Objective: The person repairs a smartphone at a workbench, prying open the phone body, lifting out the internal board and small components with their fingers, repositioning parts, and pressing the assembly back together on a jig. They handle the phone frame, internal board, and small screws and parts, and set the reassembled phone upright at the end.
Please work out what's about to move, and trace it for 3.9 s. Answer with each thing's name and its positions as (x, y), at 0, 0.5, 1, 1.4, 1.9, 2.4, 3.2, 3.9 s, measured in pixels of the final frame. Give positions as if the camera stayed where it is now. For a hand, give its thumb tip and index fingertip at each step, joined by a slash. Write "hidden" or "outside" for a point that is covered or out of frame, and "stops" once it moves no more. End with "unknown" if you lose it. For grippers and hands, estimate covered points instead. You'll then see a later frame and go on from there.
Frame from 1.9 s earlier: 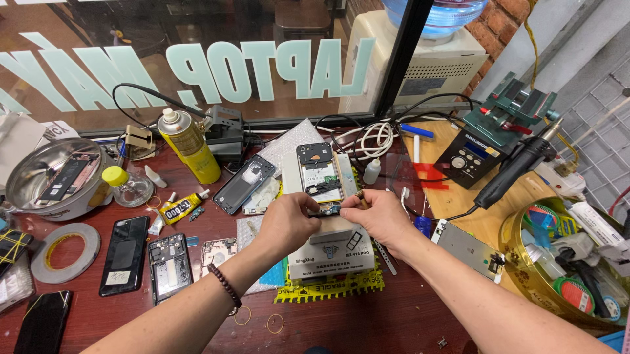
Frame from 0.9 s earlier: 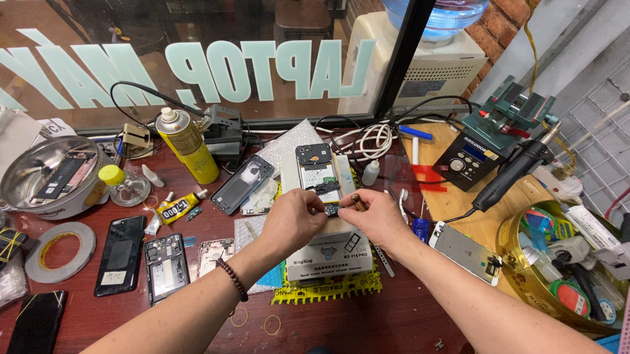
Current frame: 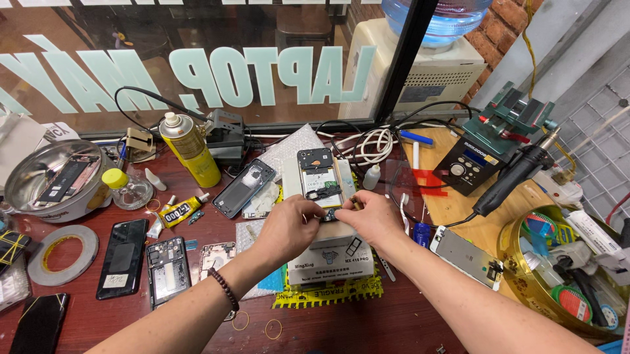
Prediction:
small gold screwdriver: (353, 202) (358, 195) (359, 196) (356, 196) (350, 210) (342, 203) (346, 214) (401, 218)
right hand: (340, 216)/(349, 216) (341, 207)/(350, 206) (340, 208)/(349, 207) (338, 209)/(349, 208) (343, 219)/(342, 206) (350, 222)/(343, 216) (341, 219)/(338, 206) (391, 202)/(392, 207)

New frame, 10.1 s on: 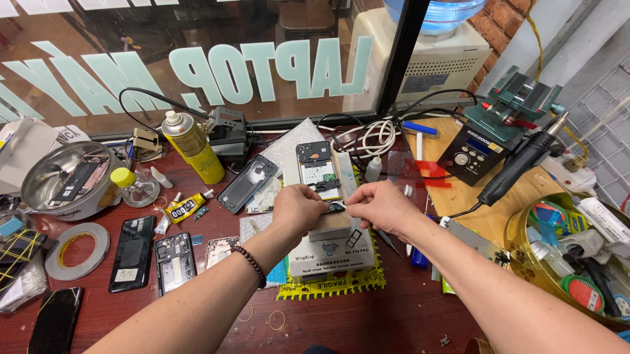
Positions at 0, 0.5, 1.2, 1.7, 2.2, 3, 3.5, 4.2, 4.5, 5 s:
metal tweezers: (343, 205) (344, 205) (345, 204) (345, 208) (349, 210) (346, 193) (336, 185) (360, 198) (383, 237) (390, 242)
left hand: (327, 206)/(320, 207) (327, 206)/(319, 207) (327, 205)/(319, 205) (328, 205)/(319, 205) (328, 205)/(320, 207) (328, 206)/(320, 207) (327, 207)/(321, 207) (320, 208)/(311, 209) (313, 193)/(306, 179) (312, 193)/(308, 188)
right hand: (348, 211)/(349, 210) (349, 211)/(349, 209) (353, 210)/(353, 207) (349, 213)/(349, 209) (353, 215)/(351, 210) (340, 205)/(345, 203) (334, 203)/(342, 201) (363, 189)/(364, 199) (381, 231)/(380, 227) (387, 212)/(392, 210)

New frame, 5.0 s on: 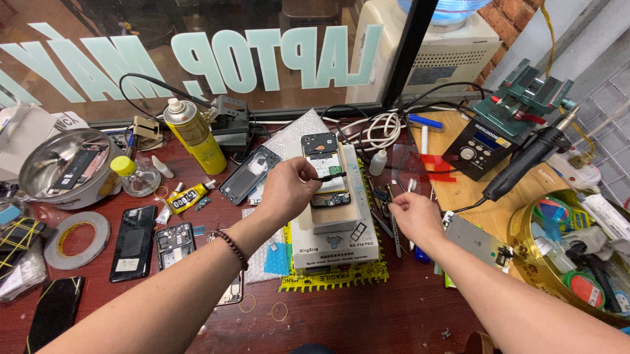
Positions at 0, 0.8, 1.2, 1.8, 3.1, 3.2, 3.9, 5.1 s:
black plastic speaker cover: (331, 176) (359, 166) (358, 171) (332, 196) (329, 199) (328, 199) (318, 155) (327, 148)
white toothbrush: (411, 188) (411, 188) (411, 188) (411, 188) (411, 188) (411, 188) (411, 188) (406, 225)
left hand: (316, 184)/(312, 180) (335, 210)/(343, 195) (332, 210)/(343, 197) (317, 196)/(318, 195) (312, 201)/(314, 195) (312, 202)/(313, 195) (319, 158)/(324, 151) (329, 151)/(333, 152)
right hand: (390, 205)/(395, 203) (377, 167)/(376, 165) (376, 173)/(374, 170) (345, 192)/(345, 188) (343, 196)/(347, 194) (342, 196)/(347, 195) (332, 170)/(335, 162) (400, 211)/(405, 205)

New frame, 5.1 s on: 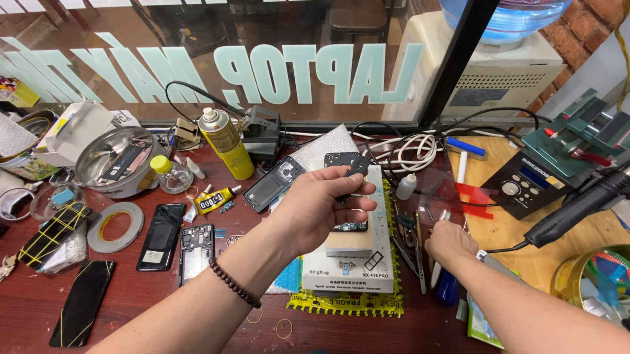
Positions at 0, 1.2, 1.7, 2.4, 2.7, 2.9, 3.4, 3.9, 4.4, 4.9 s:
black plastic speaker cover: (353, 175) (337, 186) (326, 186) (220, 163) (200, 161) (207, 162) (203, 150) (189, 127) (204, 127) (203, 127)
white toothbrush: (438, 258) (433, 260) (467, 235) (237, 102) (214, 110) (217, 113) (219, 111) (193, 93) (187, 100) (201, 102)
left hand: (356, 177)/(360, 178) (339, 185)/(343, 187) (327, 184)/(332, 184) (219, 158)/(230, 160) (197, 159)/(211, 160) (204, 159)/(217, 159) (201, 147)/(206, 151) (187, 130)/(190, 135) (205, 131)/(202, 136) (202, 133)/(199, 135)
right hand: (432, 242)/(440, 235) (431, 237)/(441, 221) (451, 220)/(452, 221) (259, 110)/(257, 98) (238, 118)/(232, 103) (241, 123)/(231, 107) (244, 122)/(233, 105) (228, 116)/(218, 85) (225, 119)/(201, 89) (230, 119)/(212, 93)

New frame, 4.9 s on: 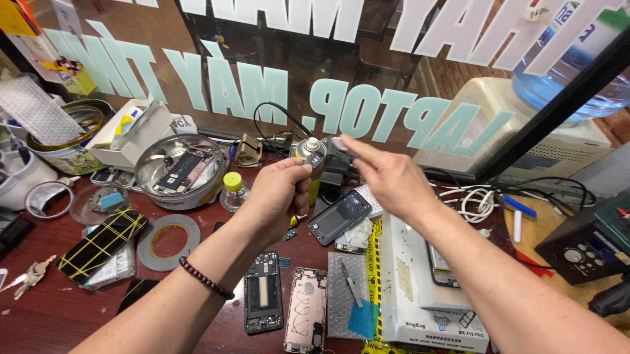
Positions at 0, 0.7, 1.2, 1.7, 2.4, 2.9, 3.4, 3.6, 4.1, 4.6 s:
black plastic speaker cover: (312, 163) (381, 197) (405, 239) (424, 257) (426, 273) stops
white toothbrush: (348, 149) (489, 206) (497, 322) (507, 343) stops
left hand: (309, 169)/(308, 171) (381, 202)/(379, 208) (405, 239)/(394, 240) (412, 246)/(408, 242) (410, 268)/(407, 266) (416, 267)/(404, 267) (417, 268)/(402, 264) (418, 268)/(403, 266) (418, 271)/(404, 269) (411, 269)/(402, 269)
right hand: (347, 163)/(334, 134) (486, 221)/(487, 201) (504, 275)/(508, 267) (441, 258)/(436, 254) (440, 272)/(441, 272) (434, 272)/(441, 268) (445, 272)/(448, 271) (444, 272)/(449, 272) (442, 276)/(446, 276) (445, 274)/(444, 274)

